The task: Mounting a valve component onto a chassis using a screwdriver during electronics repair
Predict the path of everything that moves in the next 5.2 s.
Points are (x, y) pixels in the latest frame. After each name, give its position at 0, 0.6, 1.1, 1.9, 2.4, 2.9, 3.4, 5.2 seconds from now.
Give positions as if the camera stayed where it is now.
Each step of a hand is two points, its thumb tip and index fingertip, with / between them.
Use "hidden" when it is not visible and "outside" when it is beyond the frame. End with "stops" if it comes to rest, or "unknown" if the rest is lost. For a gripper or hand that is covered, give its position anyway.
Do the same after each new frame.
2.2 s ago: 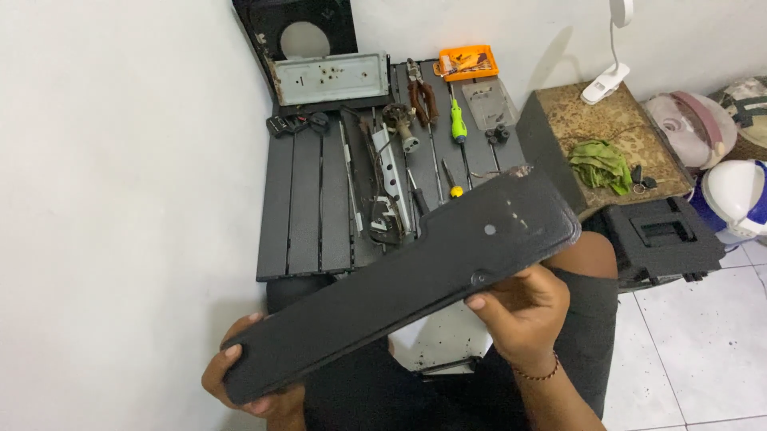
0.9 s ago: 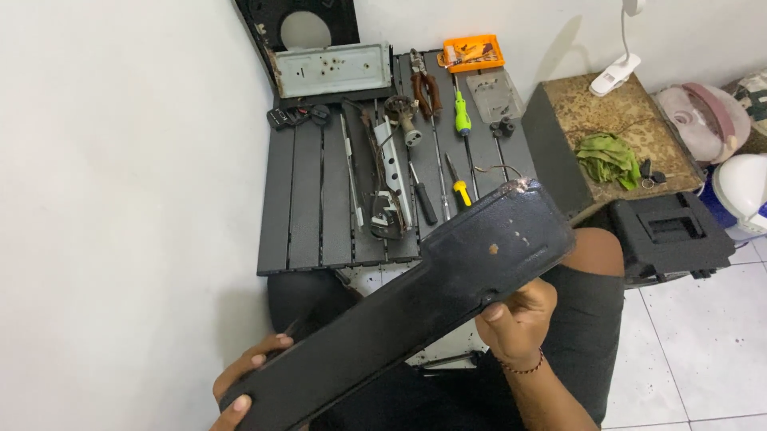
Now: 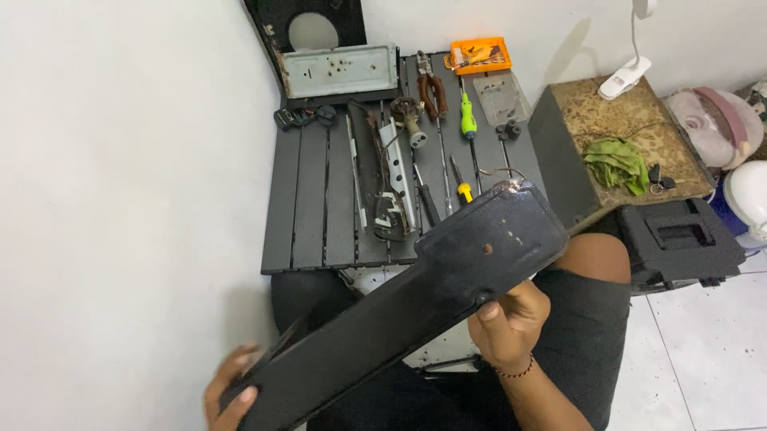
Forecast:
long black metal chassis panel: (395, 311) (414, 321) (408, 310) (413, 311) (415, 311) (417, 294) (408, 283) (389, 254)
left hand: (256, 389)/(249, 358) (419, 367)/(398, 274) (432, 280)/(432, 262) (432, 275)/(435, 252) (437, 282)/(440, 261) (446, 300)/(424, 300) (449, 291)/(401, 285) (403, 272)/(374, 262)
right hand: (490, 304)/(472, 287) (479, 315)/(463, 314) (472, 278)/(456, 268) (468, 294)/(456, 274) (466, 300)/(452, 281) (465, 287)/(461, 266) (451, 283)/(444, 256) (494, 67)/(511, 74)

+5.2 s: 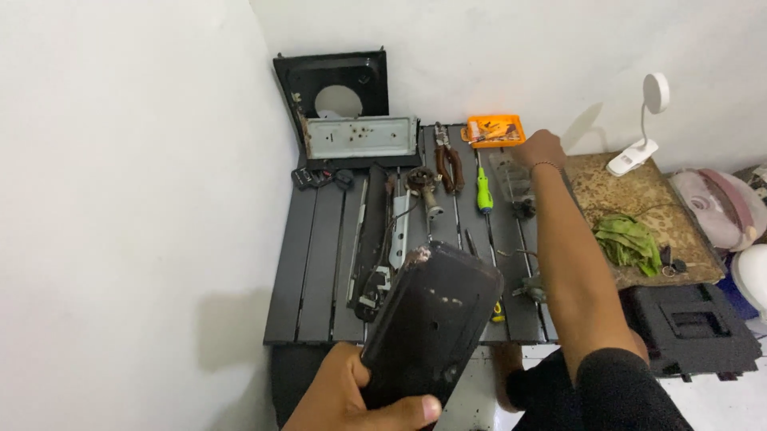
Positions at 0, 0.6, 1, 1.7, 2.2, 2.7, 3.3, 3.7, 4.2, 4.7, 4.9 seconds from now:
long black metal chassis panel: (413, 365) (422, 393) (420, 415) (414, 425) outside outside (432, 417) (423, 398) (431, 389) (430, 377) (429, 378)
small screw: hidden hidden hidden (477, 407) outside outside outside (470, 402) hidden hidden hidden
left hand: (430, 395)/(395, 369) (444, 420)/(383, 406) outside/(387, 426) outside outside outside outside (459, 408)/(416, 427) (466, 398)/(393, 397) (464, 389)/(391, 391) (463, 391)/(391, 394)
right hand: (511, 146)/(528, 153) (561, 287)/(556, 290) (522, 398)/(513, 383) (482, 407)/(480, 403) outside/(501, 430) outside outside (495, 405)/(475, 400) (503, 397)/(491, 373) (529, 394)/(494, 364) (528, 387)/(492, 362)

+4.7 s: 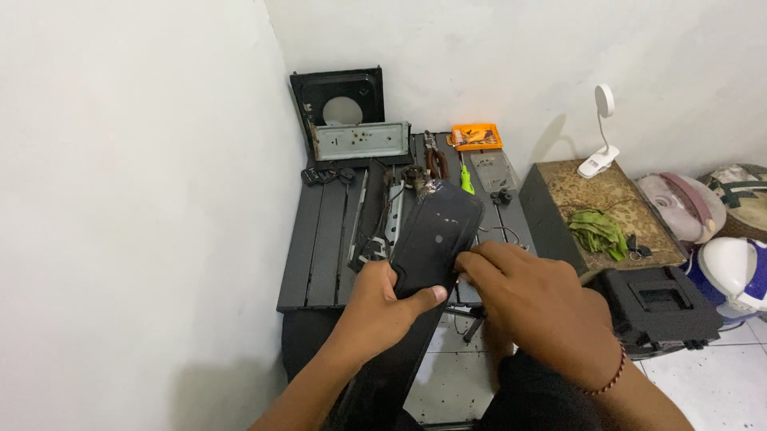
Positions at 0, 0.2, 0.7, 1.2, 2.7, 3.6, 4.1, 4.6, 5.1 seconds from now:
left hand: (442, 290)/(387, 289) (442, 292)/(388, 289) (439, 291)/(388, 293) (441, 294)/(386, 298) (442, 284)/(392, 301) (440, 281)/(390, 303) (440, 282)/(386, 304) (440, 282)/(388, 304) (443, 283)/(392, 306)
right hand: (491, 290)/(464, 265) (490, 287)/(462, 265) (473, 274)/(456, 266) (461, 272)/(462, 274) (459, 270)/(454, 264) (463, 260)/(457, 265) (451, 268)/(453, 259) stops

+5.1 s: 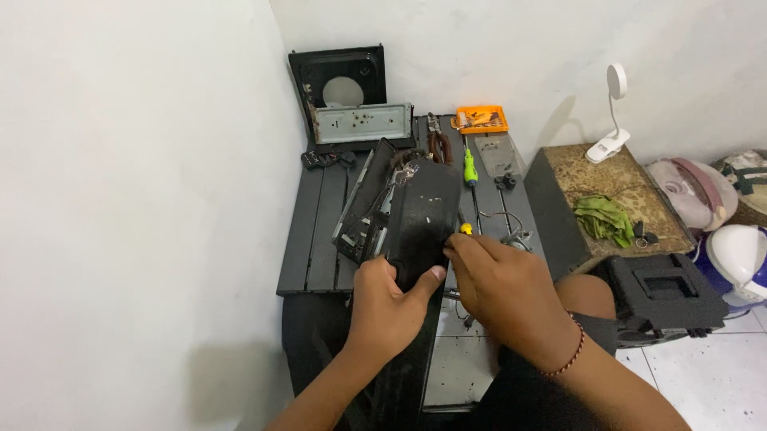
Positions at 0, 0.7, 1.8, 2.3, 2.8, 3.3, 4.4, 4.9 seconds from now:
long black metal chassis panel: (413, 265) (410, 263) (408, 265) (394, 281) (384, 288) (383, 287) (392, 284) (396, 282)
left hand: (441, 269)/(388, 291) (438, 266)/(383, 290) (435, 274)/(379, 299) (421, 288)/(416, 270) (419, 310)/(359, 303) (417, 298)/(364, 292) (428, 294)/(387, 287) (432, 293)/(382, 305)
right hand: (453, 253)/(454, 251) (472, 253)/(448, 243) (466, 241)/(461, 235) (451, 209)/(444, 203) (436, 200)/(424, 194) (421, 199)/(409, 199) (452, 261)/(436, 265) (445, 258)/(441, 269)

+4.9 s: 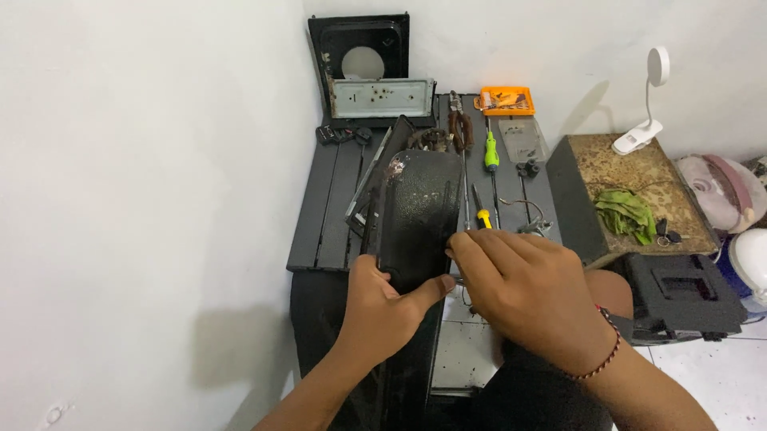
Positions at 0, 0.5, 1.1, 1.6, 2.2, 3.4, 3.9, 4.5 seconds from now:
long black metal chassis panel: (413, 266) (412, 268) (410, 264) (413, 267) (409, 264) (405, 261) (402, 261) (379, 279)
small screw: hidden hidden hidden hidden hidden (439, 236) (436, 235) (420, 222)
left hand: (451, 280)/(398, 289) (449, 279)/(410, 291) (449, 273)/(402, 289) (449, 279)/(397, 285) (445, 279)/(391, 287) (441, 272)/(390, 272) (437, 267)/(380, 281) (417, 279)/(384, 268)
right hand: (471, 245)/(465, 256) (478, 255)/(468, 270) (458, 246)/(455, 247) (468, 247)/(460, 246) (459, 249)/(450, 235) (447, 243)/(443, 232) (448, 239)/(445, 231) (433, 224)/(429, 218)

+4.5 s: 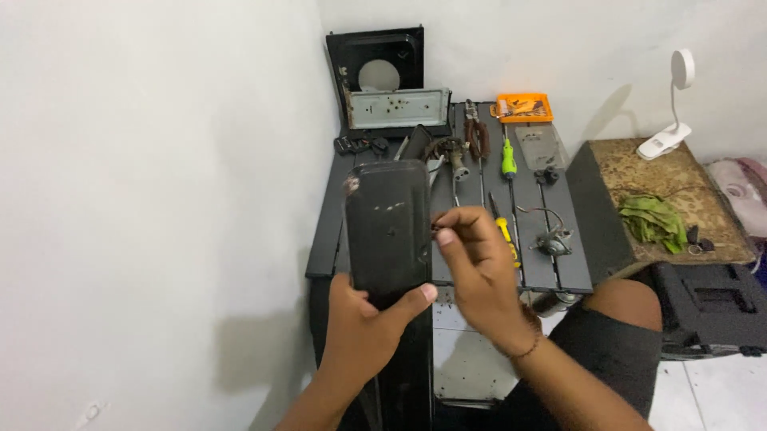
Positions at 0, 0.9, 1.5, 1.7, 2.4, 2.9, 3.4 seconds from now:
long black metal chassis panel: (393, 285) (369, 301) (343, 325) (340, 328) (342, 328) (328, 333) (385, 345)
small screw: (434, 229) (405, 267) (376, 291) (375, 294) hidden hidden (418, 289)
left hand: (431, 285)/(398, 275) (341, 300)/(346, 301) (329, 257)/(327, 228) (324, 252)/(331, 229) (326, 261)/(359, 265) (278, 261)/(331, 269) (335, 268)/(380, 264)
right hand: (447, 231)/(443, 225) (417, 275)/(413, 263) (390, 293)/(386, 284) (387, 295)/(382, 288) (379, 310)/(374, 304) (373, 325)/(367, 323) (434, 285)/(428, 281)

